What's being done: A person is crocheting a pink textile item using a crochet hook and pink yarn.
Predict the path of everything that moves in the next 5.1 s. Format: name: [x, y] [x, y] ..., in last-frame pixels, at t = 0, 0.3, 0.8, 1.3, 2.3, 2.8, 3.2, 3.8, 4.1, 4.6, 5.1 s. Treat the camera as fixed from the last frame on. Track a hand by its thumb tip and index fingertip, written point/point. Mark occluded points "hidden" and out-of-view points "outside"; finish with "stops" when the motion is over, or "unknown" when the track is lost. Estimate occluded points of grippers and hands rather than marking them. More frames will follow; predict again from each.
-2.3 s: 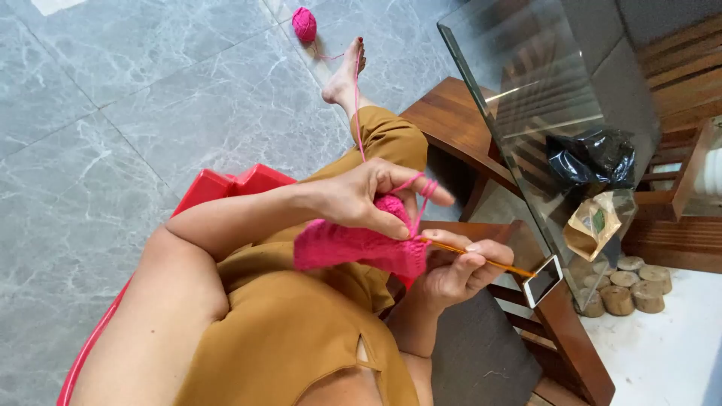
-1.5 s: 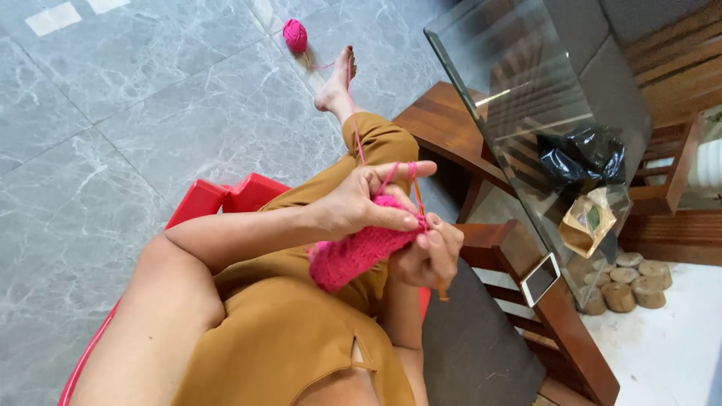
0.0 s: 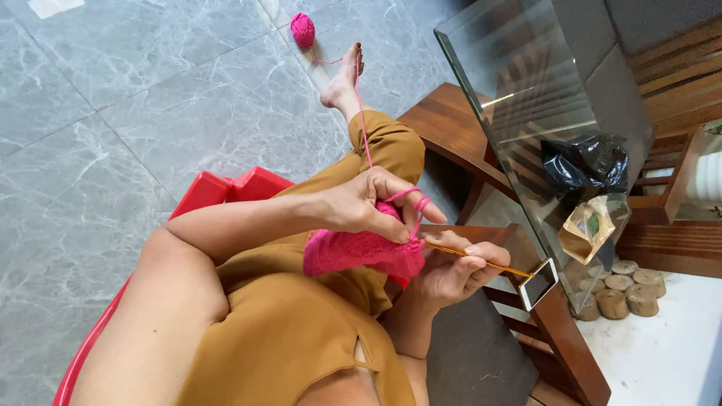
pink crocheted piece: [365, 249] [373, 245] [373, 248] [375, 256] [370, 247] [366, 244] [364, 248] [348, 243] [349, 246] [374, 249] [409, 231]
orange crochet hook: [474, 257] [461, 242] [461, 238] [446, 249] [454, 265] [468, 277] [479, 268] [483, 259] [472, 236] [463, 226] [457, 249]
left hand: [409, 238]/[442, 215] [426, 239]/[456, 183] [420, 246]/[451, 188] [425, 251]/[431, 217] [416, 251]/[436, 149] [414, 238]/[446, 145] [408, 236]/[453, 167] [401, 243]/[452, 190] [407, 241]/[448, 199] [423, 243]/[446, 142] [422, 216]/[441, 148]
right hand: [484, 266]/[474, 254] [472, 251]/[466, 239] [475, 244]/[465, 234] [445, 246]/[450, 250] [466, 280]/[461, 258] [481, 291]/[471, 273] [495, 280]/[486, 267] [489, 267]/[484, 255] [493, 238]/[483, 230] [483, 232]/[472, 227] [464, 240]/[449, 244]

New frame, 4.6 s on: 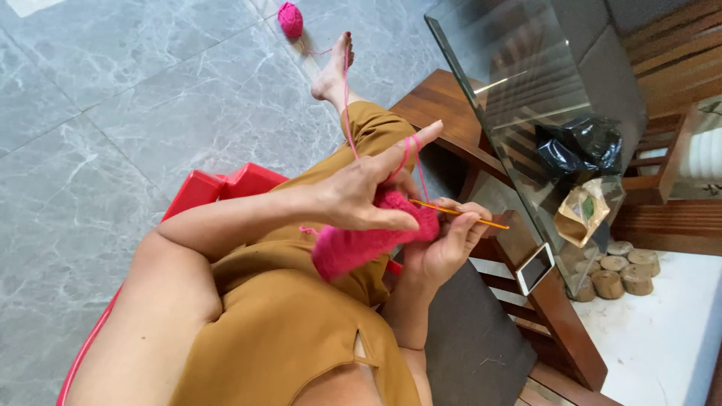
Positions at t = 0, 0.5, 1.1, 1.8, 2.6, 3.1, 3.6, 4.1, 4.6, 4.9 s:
pink crocheted piece: [368, 240] [402, 221] [379, 245] [379, 238] [420, 214] [398, 251] [424, 269] [417, 267] [412, 263] [408, 259]
orange crochet hook: [458, 214] [452, 238] [464, 242] [477, 241] [428, 252] [488, 281] [493, 295] [495, 272] [502, 252] [498, 256]
left hand: [417, 232]/[437, 128] [416, 205]/[432, 134] [418, 224]/[440, 158] [416, 224]/[443, 152] [417, 198]/[428, 148] [441, 242]/[467, 183] [448, 252]/[477, 216] [454, 244]/[474, 213] [453, 243]/[469, 207] [454, 248]/[480, 199]
right hand: [478, 219]/[467, 215] [458, 228]/[444, 232] [464, 252]/[472, 248] [496, 249]/[486, 240] [420, 244]/[428, 245] [489, 292]/[487, 272] [510, 311]/[492, 276] [513, 285]/[515, 280] [514, 257]/[505, 246] [491, 250]/[495, 246]

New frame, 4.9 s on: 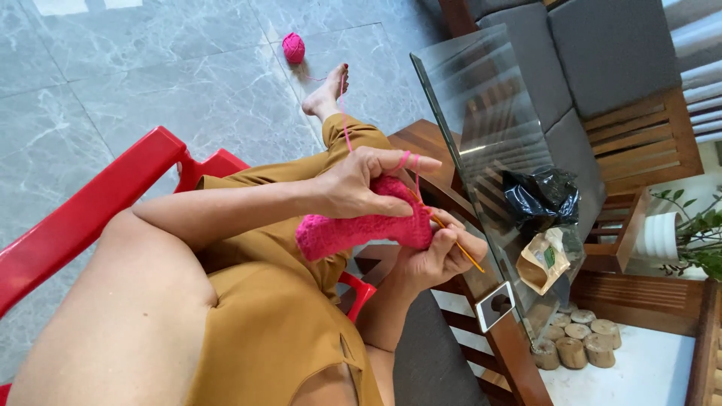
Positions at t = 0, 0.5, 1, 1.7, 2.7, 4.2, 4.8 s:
pink crocheted piece: [363, 229] [378, 232] [367, 231] [354, 236] [360, 238] [353, 242] [345, 247]
orange crochet hook: [456, 241] [433, 241] [463, 261] [458, 258] [428, 238] [461, 272] [463, 259]
left hand: [410, 214]/[439, 164] [428, 218]/[452, 177] [415, 222]/[446, 175] [400, 223]/[439, 202] [419, 217]/[431, 128] [398, 229]/[453, 196] [390, 236]/[434, 224]
right hand: [449, 231]/[453, 233] [429, 222]/[433, 228] [468, 265]/[467, 254] [466, 266]/[464, 258] [418, 231]/[426, 236] [470, 281]/[466, 271] [471, 262]/[467, 256]

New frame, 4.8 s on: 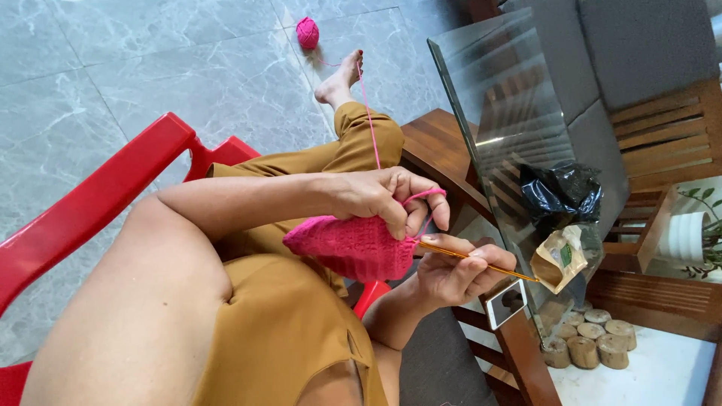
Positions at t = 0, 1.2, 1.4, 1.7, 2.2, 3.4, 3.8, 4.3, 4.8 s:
pink crocheted piece: [354, 245] [373, 235] [381, 242] [381, 235] [374, 232] [351, 238] [370, 240] [396, 243] [416, 292]
orange crochet hook: [478, 262] [448, 228] [448, 234] [461, 237] [481, 266] [481, 277] [480, 238] [475, 224] [496, 275]
left hand: [402, 235]/[448, 224] [434, 219]/[472, 156] [446, 229]/[472, 157] [439, 225]/[472, 146] [430, 218]/[472, 155] [413, 253]/[458, 221] [434, 228]/[459, 206] [435, 171]/[452, 137] [382, 263]/[401, 281]
right hand: [486, 265]/[482, 258] [442, 222]/[450, 234] [446, 226]/[461, 245] [470, 247]/[470, 245] [485, 274]/[487, 266] [493, 291]/[495, 284] [495, 242]/[492, 233] [491, 228]/[484, 226] [518, 277]/[505, 272]

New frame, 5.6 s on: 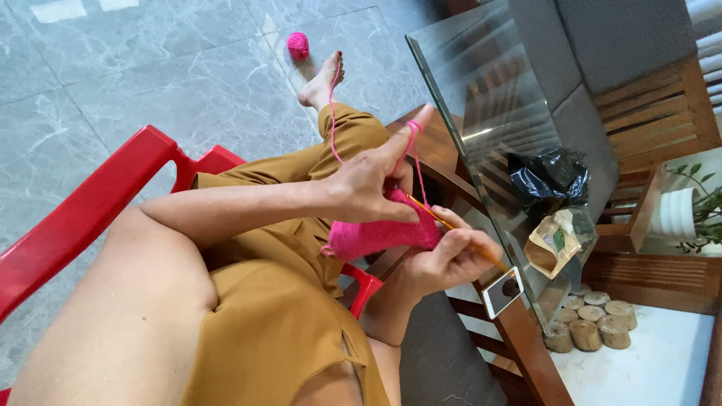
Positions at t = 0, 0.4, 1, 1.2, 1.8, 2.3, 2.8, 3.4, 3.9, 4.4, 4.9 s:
pink crocheted piece: [381, 232] [399, 217] [378, 243] [372, 241] [372, 237] [385, 224] [394, 211] [386, 219] [368, 234] [382, 222] [367, 207]
orange crochet hook: [456, 232] [433, 238] [461, 238] [467, 229] [472, 235] [462, 248] [420, 233] [455, 256] [471, 244] [464, 251] [427, 244]
left hand: [418, 221]/[427, 111] [422, 208]/[427, 113] [428, 224]/[450, 146] [418, 218]/[439, 146] [409, 216]/[440, 150] [403, 207]/[431, 151] [420, 201]/[438, 139] [409, 194]/[444, 155] [413, 204]/[444, 173] [412, 199]/[432, 167] [405, 186]/[416, 147]
right hand: [468, 234]/[473, 235] [428, 233]/[440, 242] [465, 248]/[487, 242] [485, 237]/[478, 225] [492, 243]/[486, 235] [480, 253]/[478, 255] [414, 229]/[425, 240] [463, 259]/[463, 245] [479, 249]/[478, 245] [472, 253]/[476, 256] [419, 239]/[433, 243]

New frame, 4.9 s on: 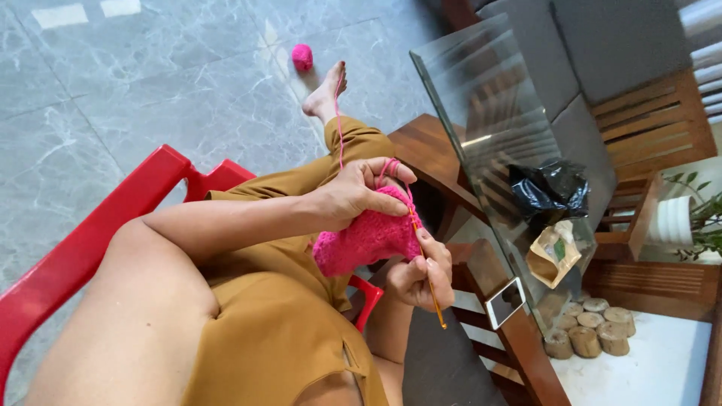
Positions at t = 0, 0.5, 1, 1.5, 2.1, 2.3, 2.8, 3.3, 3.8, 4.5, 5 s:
pink crocheted piece: [370, 237] [356, 220] [347, 208] [334, 217] [345, 232] [347, 239] [338, 207] [329, 212] [323, 213] [308, 199] [305, 201]
orange crochet hook: [428, 271] [406, 258] [396, 252] [396, 237] [423, 218] [415, 219] [390, 220] [380, 229] [373, 220] [408, 246] [413, 244]
left hand: [405, 216]/[413, 179] [388, 200]/[396, 168] [381, 192]/[387, 167] [375, 199]/[384, 172] [356, 160]/[347, 160] [312, 203]/[292, 190] [370, 204]/[368, 103] [365, 214]/[375, 119] [368, 211]/[375, 126] [350, 206]/[380, 122] [348, 205]/[387, 136]
right hand: [420, 266]/[433, 269] [398, 256]/[411, 259] [389, 250]/[401, 255] [395, 242]/[400, 242] [434, 218]/[422, 218] [421, 218]/[410, 219] [388, 207]/[381, 212] [374, 229]/[382, 224] [370, 216]/[375, 214] [409, 257]/[406, 247] [420, 251]/[412, 244]

